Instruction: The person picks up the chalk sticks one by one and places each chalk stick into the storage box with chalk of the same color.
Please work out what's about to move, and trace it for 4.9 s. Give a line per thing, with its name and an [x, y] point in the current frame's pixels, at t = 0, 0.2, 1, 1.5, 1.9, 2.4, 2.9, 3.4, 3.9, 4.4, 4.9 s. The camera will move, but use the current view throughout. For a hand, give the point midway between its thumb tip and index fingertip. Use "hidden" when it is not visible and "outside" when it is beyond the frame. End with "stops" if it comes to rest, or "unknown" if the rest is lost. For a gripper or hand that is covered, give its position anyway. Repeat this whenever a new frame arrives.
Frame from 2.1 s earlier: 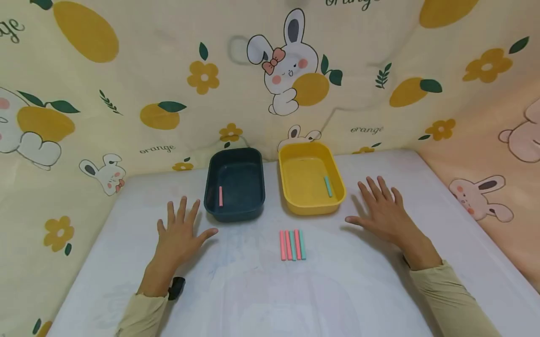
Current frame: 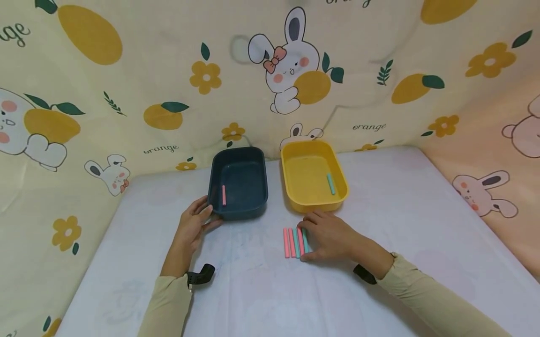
pink chalk stick: [300, 242] [301, 241] [294, 238] [288, 229] [281, 220] [269, 210] [259, 204] [246, 199] [237, 193] [231, 192] [230, 191]
right hand: [305, 243] [305, 243] [299, 240] [293, 231] [285, 222] [274, 212] [264, 205] [251, 200] [242, 195] [236, 193] [234, 193]

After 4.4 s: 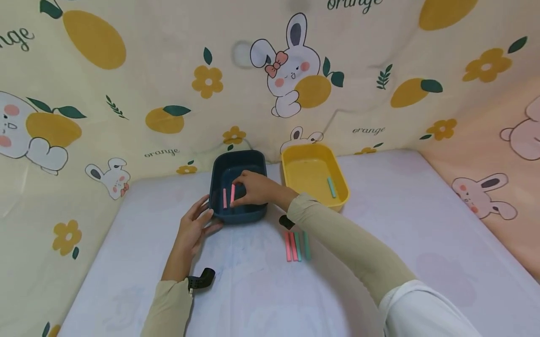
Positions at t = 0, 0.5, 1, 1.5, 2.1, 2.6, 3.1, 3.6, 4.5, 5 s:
pink chalk stick: [294, 246] [294, 246] [294, 246] [294, 246] [294, 246] [294, 246] [294, 246] [292, 244] [290, 241] [288, 227]
right hand: [237, 196] [235, 196] [233, 198] [231, 193] [260, 201] [293, 233] [298, 245] [298, 247] [294, 243] [294, 230]

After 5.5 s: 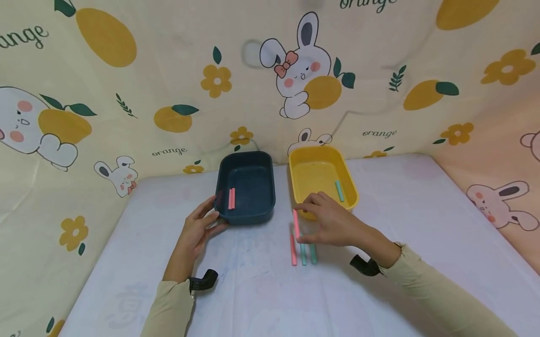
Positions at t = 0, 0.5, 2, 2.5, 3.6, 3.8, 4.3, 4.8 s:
pink chalk stick: [296, 224] [286, 213] [250, 196] [241, 195] [236, 199] stops
right hand: [300, 226] [290, 215] [255, 197] [246, 196] [240, 200] [240, 198] [242, 194] [264, 202]

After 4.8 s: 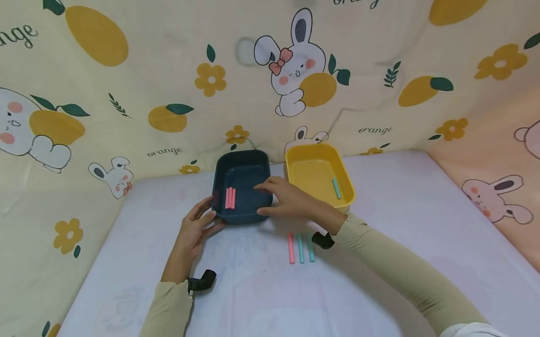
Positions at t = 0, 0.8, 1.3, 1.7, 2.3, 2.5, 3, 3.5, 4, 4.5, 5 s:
pink chalk stick: [291, 248] [291, 248] [291, 248] [292, 249] [291, 249] [289, 247] [287, 231] [281, 219] [266, 211] [254, 207] [249, 200]
right hand: [261, 201] [292, 234] [296, 248] [297, 250] [296, 250] [295, 248] [292, 233] [286, 221] [272, 212] [260, 208] [254, 201]

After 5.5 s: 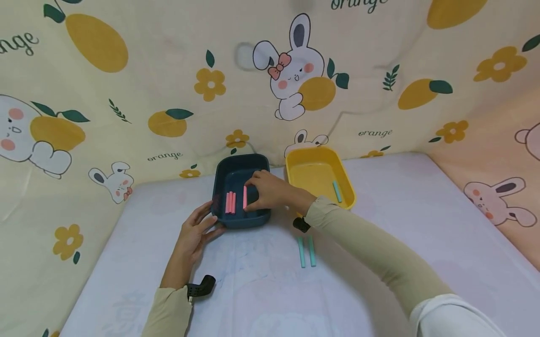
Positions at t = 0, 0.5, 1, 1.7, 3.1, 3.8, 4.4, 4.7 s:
right hand: [250, 198] [245, 202] [243, 202] [240, 199] [303, 202] [345, 195] [351, 194] [350, 193]

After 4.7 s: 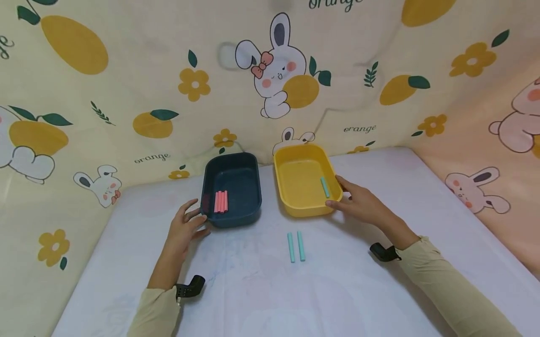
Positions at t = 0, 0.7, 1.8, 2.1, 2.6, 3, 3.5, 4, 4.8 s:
green chalk stick: [301, 246] [301, 246] [301, 245] [299, 244] [298, 233] [295, 218] [293, 202] [295, 186] [309, 182]
left hand: [206, 206] [278, 218] [307, 245] [306, 244] [304, 233] [301, 220] [298, 203] [300, 188] [315, 183]

